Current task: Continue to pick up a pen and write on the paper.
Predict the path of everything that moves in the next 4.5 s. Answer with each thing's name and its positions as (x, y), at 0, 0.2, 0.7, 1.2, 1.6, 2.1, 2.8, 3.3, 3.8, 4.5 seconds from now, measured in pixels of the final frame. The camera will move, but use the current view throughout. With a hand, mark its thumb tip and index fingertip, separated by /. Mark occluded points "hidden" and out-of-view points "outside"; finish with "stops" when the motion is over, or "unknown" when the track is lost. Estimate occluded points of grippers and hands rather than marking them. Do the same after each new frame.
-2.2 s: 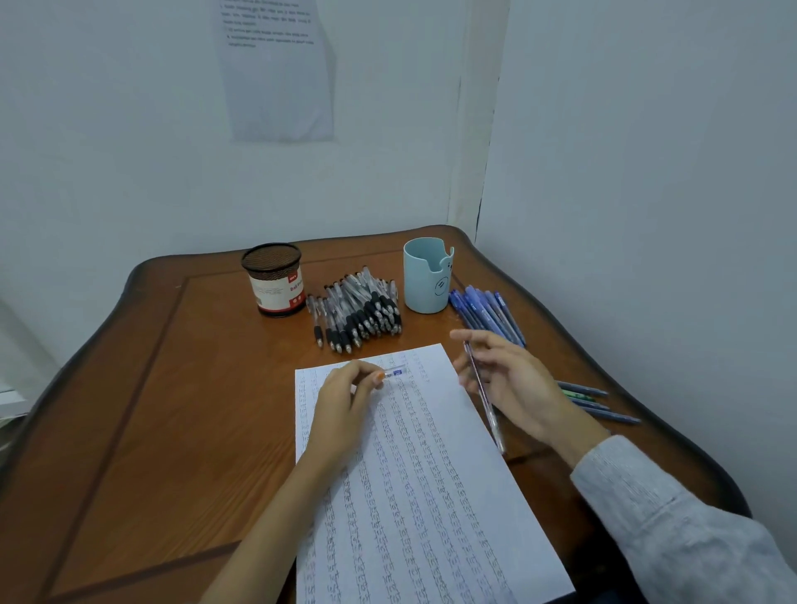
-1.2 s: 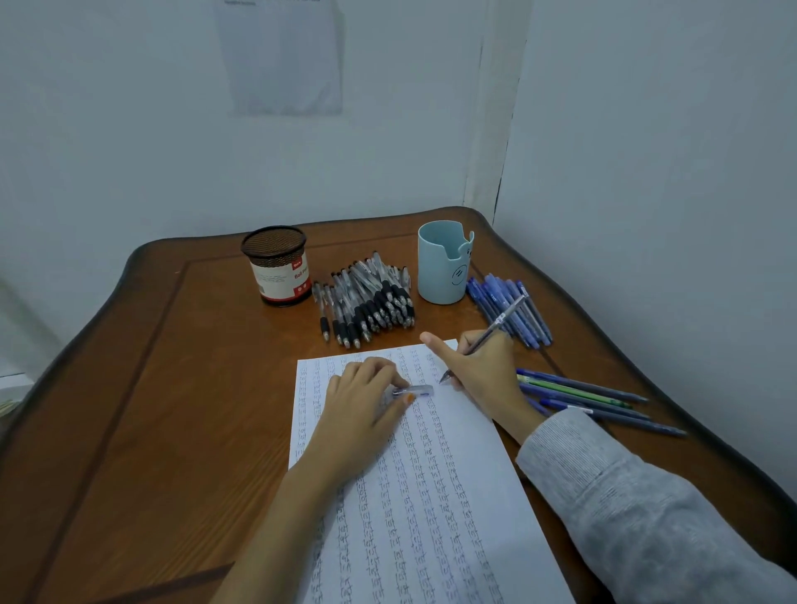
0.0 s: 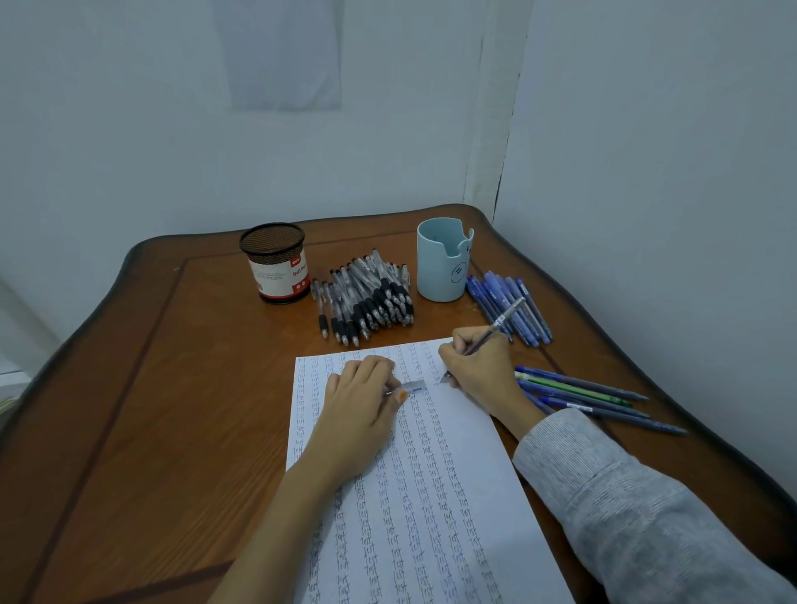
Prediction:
clear-barrel blue pen: (483, 339) (481, 339) (486, 338) (495, 336) (493, 336) (502, 337) (468, 346) (457, 346) (512, 310) hidden
clear pen cap: (411, 387) (411, 386) (412, 386) (409, 380) (404, 358) (413, 356) (416, 361) (413, 354) hidden hidden
blue ballpoint pen: (537, 402) (537, 402) (537, 402) (537, 402) (537, 402) (537, 402) (537, 402) (537, 402) (537, 402) (568, 435)
left hand: (406, 387)/(401, 384) (404, 383)/(402, 382) (404, 386)/(401, 383) (399, 375)/(400, 380) (388, 359)/(397, 365) (397, 357)/(405, 365) (397, 361)/(408, 375) (394, 356)/(399, 341) (422, 389)/(411, 355) (427, 398)/(411, 360)
right hand: (449, 349)/(456, 361) (447, 351)/(455, 363) (448, 348)/(456, 362) (434, 318)/(445, 351) (467, 309)/(446, 341) (480, 304)/(463, 344) (429, 324)/(412, 348) (477, 341)/(469, 330) (505, 305)/(514, 304) (522, 411)/(520, 395)

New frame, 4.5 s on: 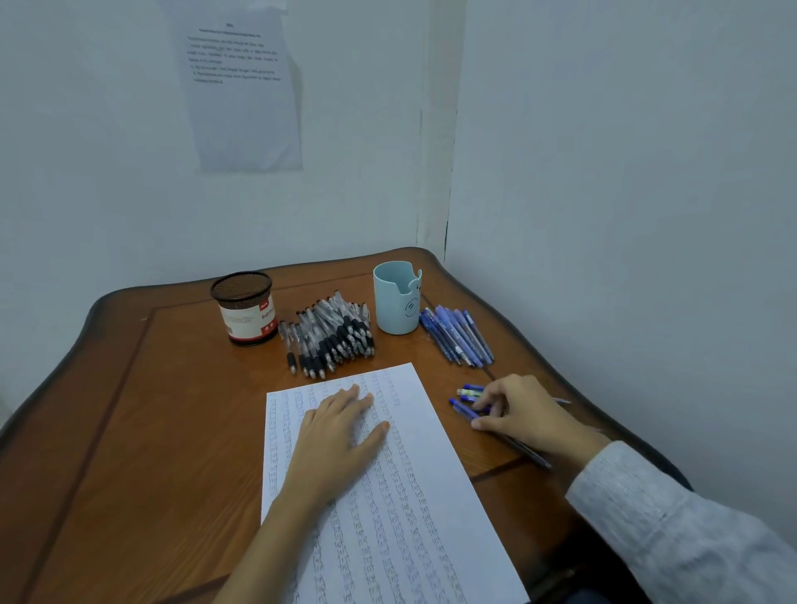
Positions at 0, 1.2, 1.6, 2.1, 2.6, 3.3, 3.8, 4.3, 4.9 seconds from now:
blue ballpoint pen: (501, 433) (448, 351) (427, 347) (425, 354) (426, 355) (427, 355) (433, 347) (409, 356) (418, 344)
right hand: (469, 423)/(468, 409) (408, 350)/(401, 369) (384, 348)/(407, 376) (398, 370)/(408, 380) (400, 374)/(407, 380) (402, 372)/(410, 381) (403, 348)/(411, 371) (403, 339)/(393, 341) (420, 347)/(410, 328)

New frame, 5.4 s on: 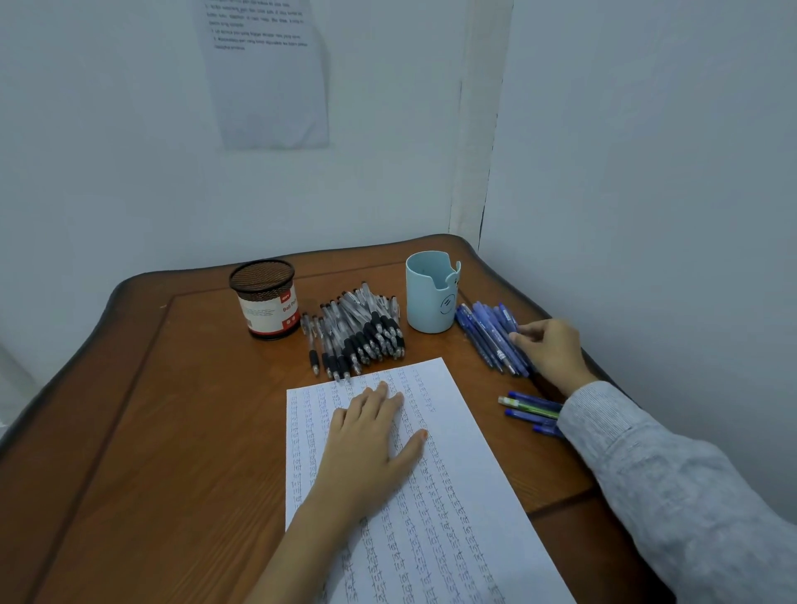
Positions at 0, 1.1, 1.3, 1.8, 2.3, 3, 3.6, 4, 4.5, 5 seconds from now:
blue ballpoint pen: (536, 401) (552, 382) (547, 369) (511, 357) (485, 364) (477, 369) (477, 369) (476, 369) (477, 369) (463, 356)
right hand: (511, 334)/(517, 327) (544, 376)/(526, 368) (501, 352)/(510, 387) (476, 311)/(443, 338) (436, 351)/(435, 383) (443, 380)/(452, 394) (443, 381)/(451, 393) (442, 381)/(449, 394) (443, 379)/(450, 391) (454, 341)/(444, 357)

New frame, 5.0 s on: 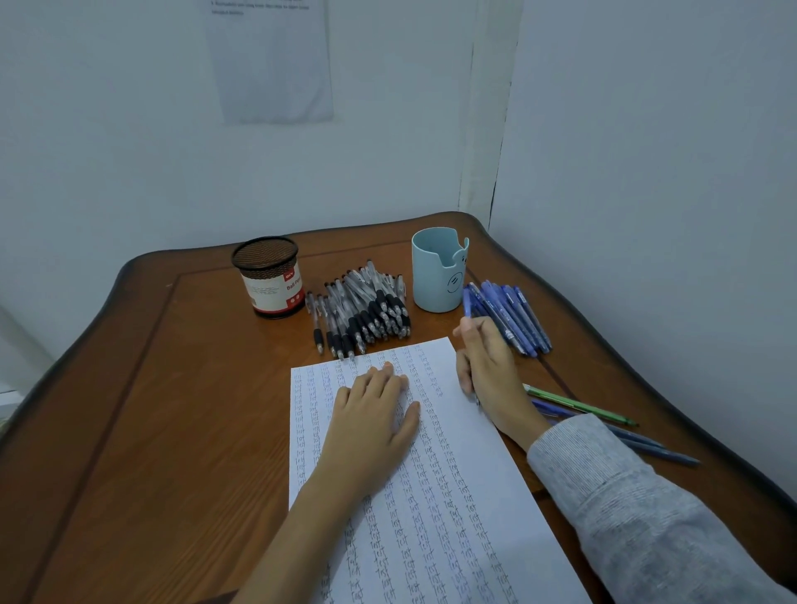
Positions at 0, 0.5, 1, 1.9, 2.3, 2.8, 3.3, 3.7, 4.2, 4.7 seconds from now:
blue ballpoint pen: (470, 336) (464, 357) (480, 303) (527, 319) hidden hidden hidden hidden hidden hidden
green pen: (582, 406) (582, 406) (582, 406) (582, 406) (571, 409) (576, 336) (510, 351) (480, 346) stops
right hand: (460, 320)/(450, 336) (448, 324)/(437, 329) (478, 313)/(475, 286) (520, 325)/(513, 320) (552, 391)/(544, 382) (550, 316)/(542, 324) (470, 321)/(472, 359) (448, 331)/(466, 364) (455, 351)/(462, 367) (451, 343)/(469, 373)

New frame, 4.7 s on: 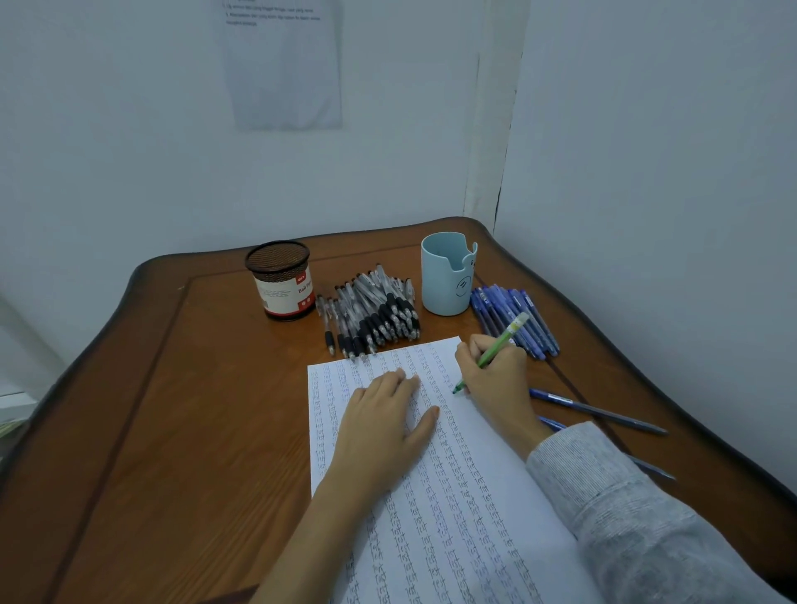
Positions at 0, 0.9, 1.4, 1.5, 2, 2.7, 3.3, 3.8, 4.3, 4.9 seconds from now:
sheet of paper with handwriting: (432, 473) (432, 473) (432, 473) (432, 473) (432, 473) (283, 429) (346, 446) (397, 446) (429, 458) (426, 466)
left hand: (436, 397)/(420, 360) (90, 561)/(142, 547) unknown
right hand: (461, 346)/(479, 375) (227, 460)/(214, 461) outside outside outside (149, 554)/(176, 471) (263, 515)/(297, 474) (434, 464)/(444, 413) (496, 467)/(483, 429) (556, 396)/(535, 380)

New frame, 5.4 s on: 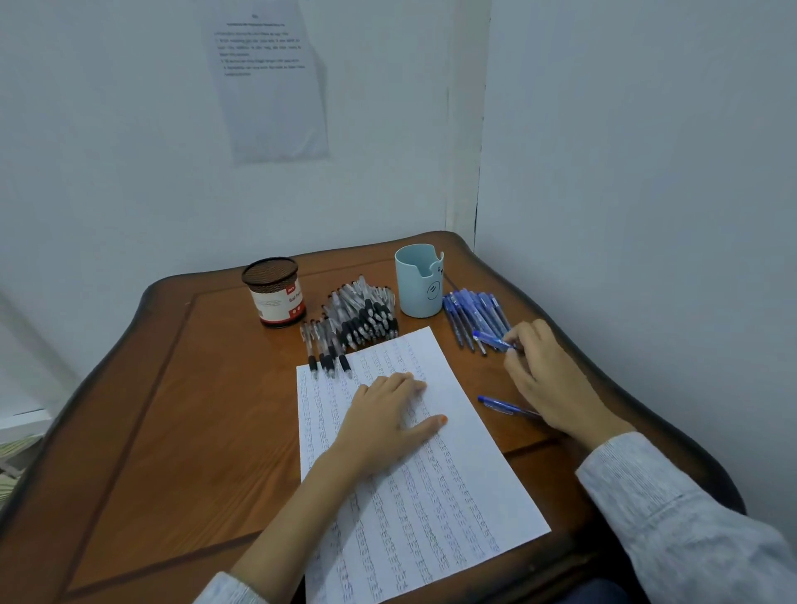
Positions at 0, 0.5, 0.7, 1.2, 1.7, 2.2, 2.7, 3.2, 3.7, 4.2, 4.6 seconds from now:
blue ballpoint pen: (513, 347) (489, 373) (469, 360) (470, 338) (445, 334) (449, 335) (448, 337) (451, 336) (451, 336) (450, 335) (438, 341)
left hand: (443, 411)/(427, 375) (424, 405)/(419, 376) (417, 405)/(411, 370) (412, 407)/(400, 363) stops
right hand: (498, 348)/(499, 347) (441, 360)/(470, 383) (429, 362)/(443, 362) (451, 314)/(423, 348) (405, 341)/(429, 363) (426, 354)/(433, 362) (423, 358)/(430, 365) (426, 355)/(432, 361) (427, 355)/(434, 361) (431, 321)/(431, 349) (435, 320)/(425, 332)

